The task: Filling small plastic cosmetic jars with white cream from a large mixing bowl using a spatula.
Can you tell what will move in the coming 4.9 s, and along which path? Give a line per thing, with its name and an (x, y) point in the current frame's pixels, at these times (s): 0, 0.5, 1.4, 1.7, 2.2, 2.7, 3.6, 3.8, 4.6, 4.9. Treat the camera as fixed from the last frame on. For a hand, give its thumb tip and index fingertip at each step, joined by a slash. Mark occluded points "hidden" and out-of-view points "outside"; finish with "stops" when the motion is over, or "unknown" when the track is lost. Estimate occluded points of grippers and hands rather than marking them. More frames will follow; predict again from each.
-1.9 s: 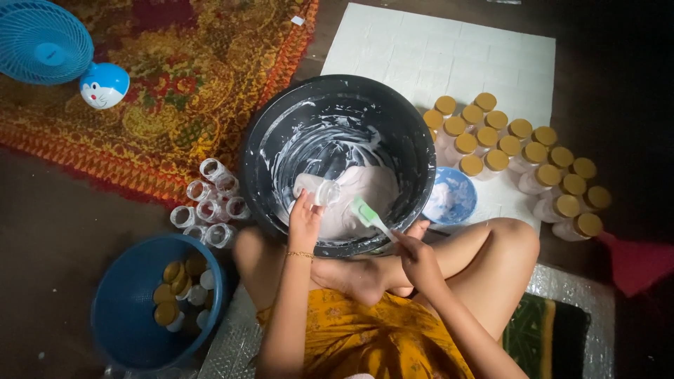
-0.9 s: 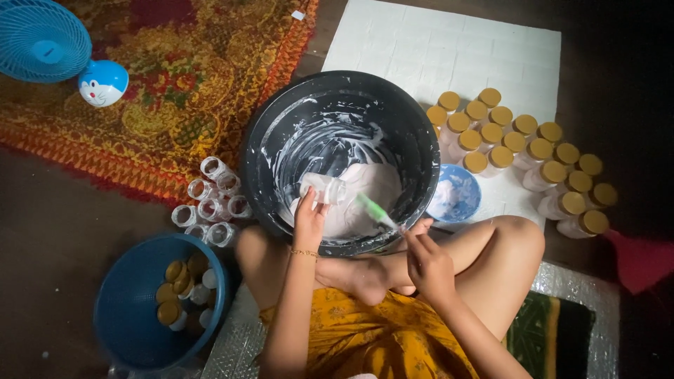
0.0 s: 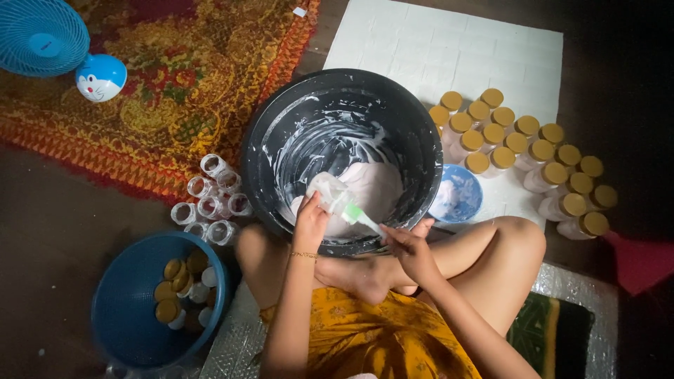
small clear plastic jar: (330, 194) (318, 189) (330, 191) (327, 190) (348, 204) (349, 189) (316, 188) (308, 192) (322, 190) (322, 197)
green and white spatula: (368, 221) (382, 229) (380, 210) (391, 212) (376, 215) (364, 212) (360, 214) (377, 221) (379, 229) (380, 227)
left hand: (317, 190)/(317, 187) (302, 188)/(305, 188) (314, 192)/(317, 192) (312, 192)/(314, 192) (332, 200)/(332, 189) (328, 192)/(326, 173) (303, 192)/(304, 192) (296, 193)/(297, 194) (307, 189)/(306, 185) (311, 188)/(303, 192)
right hand: (393, 243)/(379, 226) (416, 260)/(397, 239) (400, 242)/(396, 226) (414, 251)/(405, 230) (402, 244)/(386, 221) (377, 232)/(370, 232) (381, 237)/(375, 225) (400, 249)/(389, 229) (408, 253)/(393, 235) (411, 246)/(394, 234)

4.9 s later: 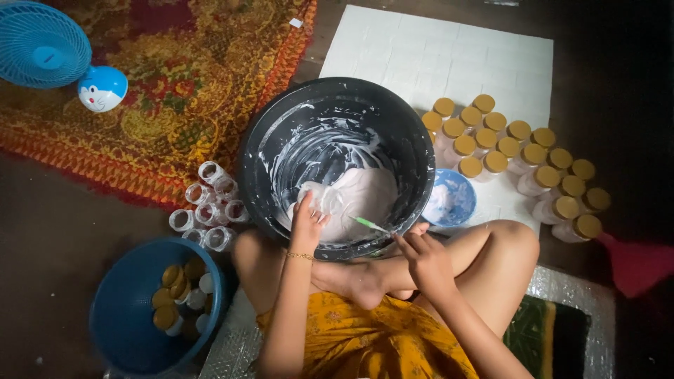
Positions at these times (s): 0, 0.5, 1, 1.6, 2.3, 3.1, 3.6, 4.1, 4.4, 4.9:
small clear plastic jar: (321, 199) (342, 204) (319, 191) (335, 204) (335, 203) (356, 207) (347, 210) (364, 196) (360, 200) (309, 191)
green and white spatula: (378, 227) (373, 215) (385, 225) (380, 215) (384, 214) (370, 219) (357, 234) (375, 219) (370, 225) (377, 224)
left hand: (311, 190)/(303, 195) (342, 196)/(330, 187) (315, 186)/(302, 184) (321, 197)/(321, 197) (321, 195)/(321, 203) (340, 199)/(339, 180) (337, 215)/(331, 183) (347, 204)/(341, 179) (352, 203)/(340, 180) (302, 192)/(296, 196)
right hand: (409, 246)/(392, 234) (404, 235)/(389, 220) (419, 240)/(400, 227) (405, 243)/(397, 226) (411, 240)/(399, 225) (390, 245)/(378, 226) (377, 250)/(368, 236) (390, 238)/(385, 224) (385, 243)/(377, 229) (397, 250)/(386, 232)

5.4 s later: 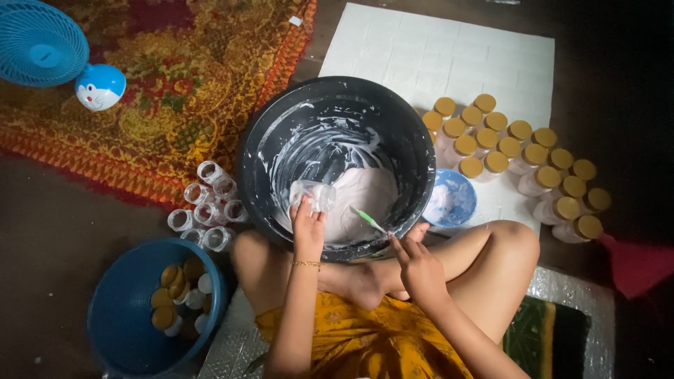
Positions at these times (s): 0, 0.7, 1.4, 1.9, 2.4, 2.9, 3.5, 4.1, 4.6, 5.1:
small clear plastic jar: (313, 197) (317, 197) (334, 200) (310, 196) (319, 200) (352, 207) (360, 204) (356, 207) (365, 203) (355, 211)
left hand: (304, 196)/(296, 203) (306, 194)/(300, 199) (326, 196)/(315, 184) (294, 195)/(292, 194) (308, 203)/(300, 201) (340, 213)/(332, 190) (346, 206)/(339, 185) (354, 207)/(340, 187) (354, 213)/(344, 189) (351, 211)/(340, 191)
right hand: (407, 256)/(391, 236) (405, 253)/(392, 235) (397, 249)/(380, 228) (407, 250)/(398, 231) (415, 252)/(401, 237) (385, 251)/(375, 233) (397, 239)/(391, 229) (397, 242)/(387, 230) stops

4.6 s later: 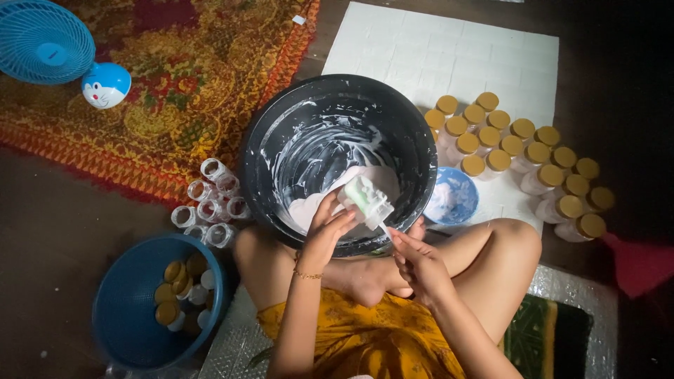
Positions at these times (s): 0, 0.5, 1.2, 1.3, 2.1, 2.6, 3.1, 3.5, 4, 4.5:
small clear plastic jar: (365, 201) (355, 209) (352, 207) (351, 209) (307, 199) (315, 202) (325, 206) (327, 208) (314, 203) (311, 198)
green and white spatula: (377, 218) (373, 224) (368, 227) (367, 228) (378, 226) (382, 224) (364, 216) (359, 217) (368, 227) (376, 227)
left hand: (354, 211)/(345, 188) (351, 210)/(340, 190) (347, 206)/(337, 185) (343, 211)/(335, 184) (290, 190)/(296, 201) (304, 199)/(306, 202) (311, 195)/(319, 196) (319, 194)/(324, 195) (293, 197)/(311, 188) (295, 197)/(301, 196)
right hand: (398, 241)/(390, 229) (397, 243)/(388, 230) (386, 244)/(377, 230) (385, 245)/(376, 231) (408, 259)/(391, 236) (411, 251)/(396, 231) (390, 238)/(374, 223) (384, 239)/(371, 221) (394, 250)/(382, 235) (401, 253)/(386, 232)

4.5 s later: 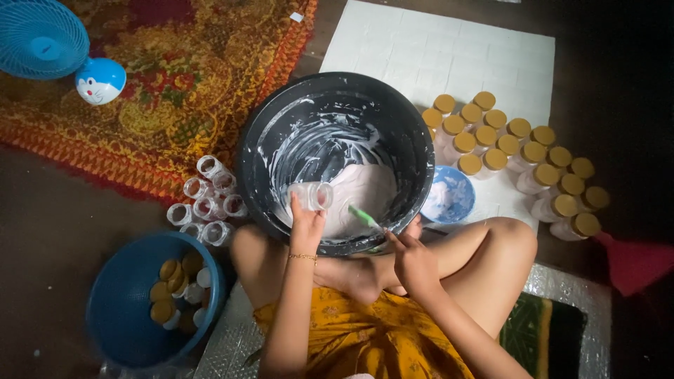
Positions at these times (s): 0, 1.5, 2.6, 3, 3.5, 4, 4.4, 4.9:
small clear plastic jar: (311, 196) (337, 204) (364, 208) (364, 208) (358, 209) (354, 212) (303, 189) (314, 198)
left hand: (295, 195)/(301, 194) (324, 197)/(320, 190) (346, 207)/(343, 186) (354, 213)/(345, 188) (353, 205)/(345, 185) (347, 222)/(339, 185) (288, 186)/(288, 184) (301, 196)/(304, 197)
right hand: (400, 251)/(385, 231) (399, 243)/(385, 227) (389, 243)/(383, 231) (385, 247)/(374, 232) (390, 243)/(379, 230) (386, 252)/(371, 238) (400, 248)/(394, 228) (409, 251)/(392, 230)

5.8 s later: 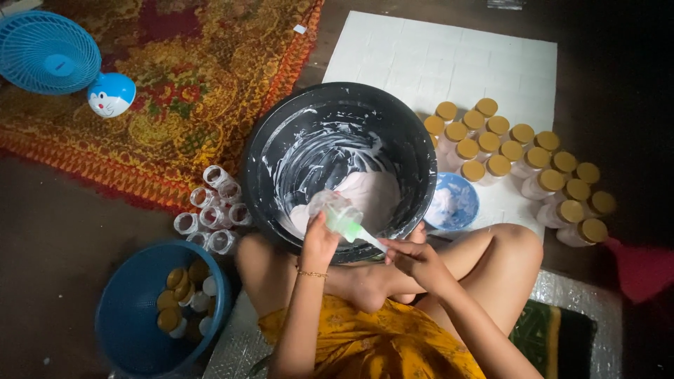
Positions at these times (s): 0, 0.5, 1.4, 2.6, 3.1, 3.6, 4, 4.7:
small clear plastic jar: (336, 213) (318, 206) (370, 216) (373, 218) (364, 216) (368, 215) (370, 212) (360, 217)
green and white spatula: (365, 236) (384, 230) (383, 236) (385, 234) (381, 231) (379, 233) (384, 227) (377, 231)
left hand: (322, 207)/(326, 195) (303, 205)/(305, 202) (353, 226)/(351, 196) (359, 226)/(354, 196) (358, 226)/(354, 195) (364, 222)/(358, 195) (358, 225)/(354, 192) (353, 227)/(352, 192)
right hand: (397, 257)/(382, 242) (412, 260)/(398, 241) (403, 258)/(391, 242) (404, 253)/(391, 240) (401, 256)/(388, 238) (400, 253)/(386, 240) (404, 247)/(390, 236) (400, 257)/(388, 237)

